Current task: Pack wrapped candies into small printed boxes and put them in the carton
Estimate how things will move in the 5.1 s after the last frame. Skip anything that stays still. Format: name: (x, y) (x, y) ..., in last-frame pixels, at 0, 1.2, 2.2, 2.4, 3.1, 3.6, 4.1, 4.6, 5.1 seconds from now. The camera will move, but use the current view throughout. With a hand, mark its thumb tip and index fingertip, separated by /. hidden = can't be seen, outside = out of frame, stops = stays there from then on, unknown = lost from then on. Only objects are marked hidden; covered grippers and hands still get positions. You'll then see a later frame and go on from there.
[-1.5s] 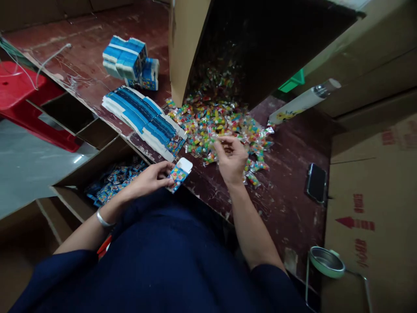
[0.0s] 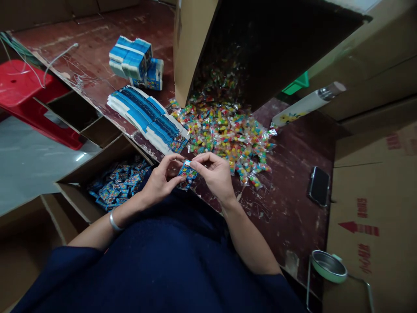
small blue printed box: (179, 143) (171, 161) (187, 171) (186, 178) (184, 178) (185, 191) (171, 203) (187, 171) (187, 168)
clear packet of colorful candy: hidden hidden hidden hidden hidden hidden (195, 139) (197, 153) hidden
left hand: (186, 178)/(183, 160) (170, 154)/(175, 157) (186, 173)/(180, 154) (187, 178)/(186, 166) (183, 178)/(182, 162) (187, 187)/(179, 177) (165, 199)/(171, 196) (186, 177)/(183, 169) (187, 175)/(186, 158)
right hand: (189, 161)/(194, 163) (178, 184)/(171, 181) (189, 169)/(195, 157) (191, 166)/(192, 168) (186, 161)/(192, 167) (194, 172)/(192, 171) (193, 148)/(190, 147) (202, 154)/(202, 156) (197, 165)/(196, 160)

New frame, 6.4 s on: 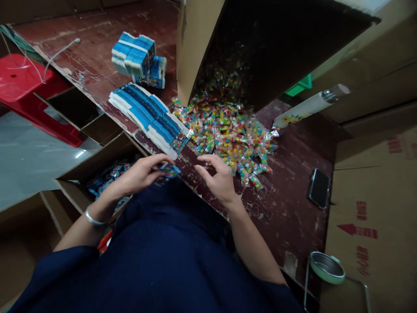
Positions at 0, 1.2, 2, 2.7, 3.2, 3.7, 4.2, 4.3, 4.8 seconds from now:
small blue printed box: (180, 142) (182, 171) (188, 171) (182, 178) (184, 186) (172, 206) (191, 172) (191, 173) (193, 177)
clear packet of colorful candy: hidden hidden hidden hidden hidden (208, 153) (204, 165) (200, 164) hidden
left hand: (166, 174)/(173, 167) (180, 171)/(190, 165) (187, 174)/(180, 154) (183, 175)/(178, 165) (186, 181)/(187, 169) (165, 208)/(178, 198) (186, 180)/(187, 172) (186, 182)/(187, 174) (189, 184)/(190, 175)
right hand: (198, 165)/(197, 164) (181, 178)/(184, 157) (192, 165)/(197, 156) (186, 167)/(192, 167) (191, 171)/(190, 177) (213, 163)/(205, 158) (211, 162)/(211, 166) (208, 161)/(209, 166) (198, 164)/(200, 169)

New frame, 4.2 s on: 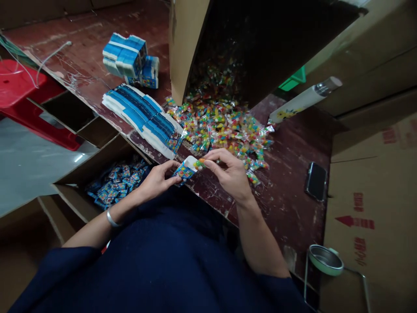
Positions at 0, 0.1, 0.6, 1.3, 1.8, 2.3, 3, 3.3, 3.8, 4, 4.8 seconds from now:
small blue printed box: (186, 170) (186, 172) (188, 175) (187, 178) (186, 178) (161, 170) hidden hidden hidden hidden hidden
small blue printed box: (175, 142) (175, 142) (175, 142) (175, 142) (175, 142) (175, 142) (175, 142) (175, 142) (175, 148) (172, 148) (178, 178)
left hand: (182, 179)/(183, 171) (182, 180)/(183, 173) (185, 183)/(186, 174) (190, 179)/(185, 167) (185, 180)/(183, 161) (161, 174)/(167, 167) (171, 160)/(179, 155) (171, 160)/(178, 153) (149, 150)/(152, 146) (161, 155)/(159, 160) (184, 181)/(187, 178)
right hand: (205, 160)/(206, 164) (202, 159)/(204, 164) (192, 162)/(195, 167) (190, 170)/(190, 168) (187, 164)/(191, 166) (186, 152)/(185, 146) (193, 138)/(191, 132) (203, 148)/(200, 142) (165, 162)/(174, 144) (175, 163)/(171, 158) (183, 178)/(192, 175)

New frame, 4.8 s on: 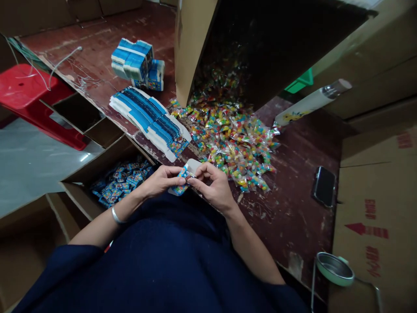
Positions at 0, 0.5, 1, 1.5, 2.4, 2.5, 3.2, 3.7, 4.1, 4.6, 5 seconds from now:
small blue printed box: (183, 178) (191, 173) (161, 186) (160, 181) (182, 200) (174, 203) (204, 183) (197, 180) (193, 185) (189, 184) (160, 173)
clear packet of colorful candy: hidden hidden hidden hidden (220, 174) (222, 173) (214, 167) hidden hidden hidden hidden
left hand: (188, 182)/(190, 179) (190, 175)/(183, 157) (192, 181)/(194, 167) (182, 180)/(183, 166) (178, 199)/(180, 185) (167, 202)/(178, 189) (199, 186)/(195, 181) (197, 182)/(193, 169) (194, 181)/(187, 167) (190, 183)/(191, 168) (163, 175)/(169, 168)
right hand: (187, 179)/(196, 176) (195, 168)/(197, 164) (195, 168)/(193, 163) (186, 170)/(191, 170) (219, 171)/(222, 169) (220, 171)/(227, 168) (218, 170)/(219, 167) (201, 178)/(203, 170) (199, 174)/(203, 173) (195, 169)/(198, 176) (178, 164)/(184, 154)

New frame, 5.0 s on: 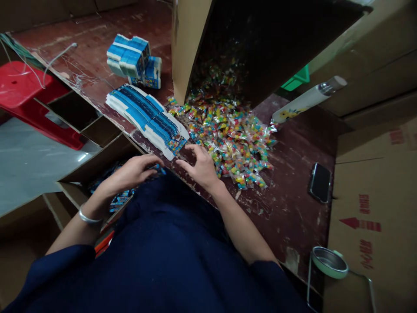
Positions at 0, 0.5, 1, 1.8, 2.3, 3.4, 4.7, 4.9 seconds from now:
small blue printed box: (177, 143) (177, 146) (180, 177) (193, 176) (185, 183) (185, 195) (188, 175) (190, 179)
left hand: (161, 173)/(167, 167) (167, 152)/(170, 160) (184, 180)/(190, 176) (190, 180)/(191, 164) (185, 180)/(180, 168) (186, 194)/(182, 181) (191, 180)/(185, 164) (192, 181)/(188, 165)
right hand: (176, 162)/(182, 152) (181, 167)/(176, 168) (179, 180)/(186, 169) (195, 169)/(200, 165) (188, 170)/(194, 171) (203, 166)/(200, 162) (192, 167)/(188, 168) (191, 170)/(188, 173)

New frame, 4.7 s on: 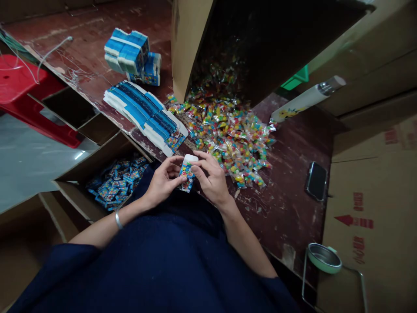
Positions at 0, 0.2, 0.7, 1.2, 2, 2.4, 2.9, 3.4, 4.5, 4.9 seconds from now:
small blue printed box: (188, 174) (189, 177) (186, 175) (187, 179) (184, 177) (145, 157) hidden hidden hidden hidden
small blue printed box: (175, 140) (175, 140) (175, 140) (175, 140) (175, 140) (175, 140) (175, 141) (182, 172) (185, 168) (189, 171)
left hand: (191, 179)/(184, 162) (192, 180)/(187, 164) (190, 178)/(181, 167) (191, 181)/(185, 169) (185, 178)/(184, 162) (149, 161)/(152, 153) (165, 154)/(163, 160) (181, 177)/(189, 172) (188, 170)/(182, 164) (188, 175)/(184, 156)
right hand: (192, 166)/(188, 167) (191, 168)/(187, 171) (189, 171)/(192, 159) (190, 170)/(187, 169) (187, 163)/(191, 169) (178, 159)/(180, 148) (180, 157)/(176, 158) (182, 178)/(186, 162) (191, 168)/(196, 162) (194, 166)/(195, 157)

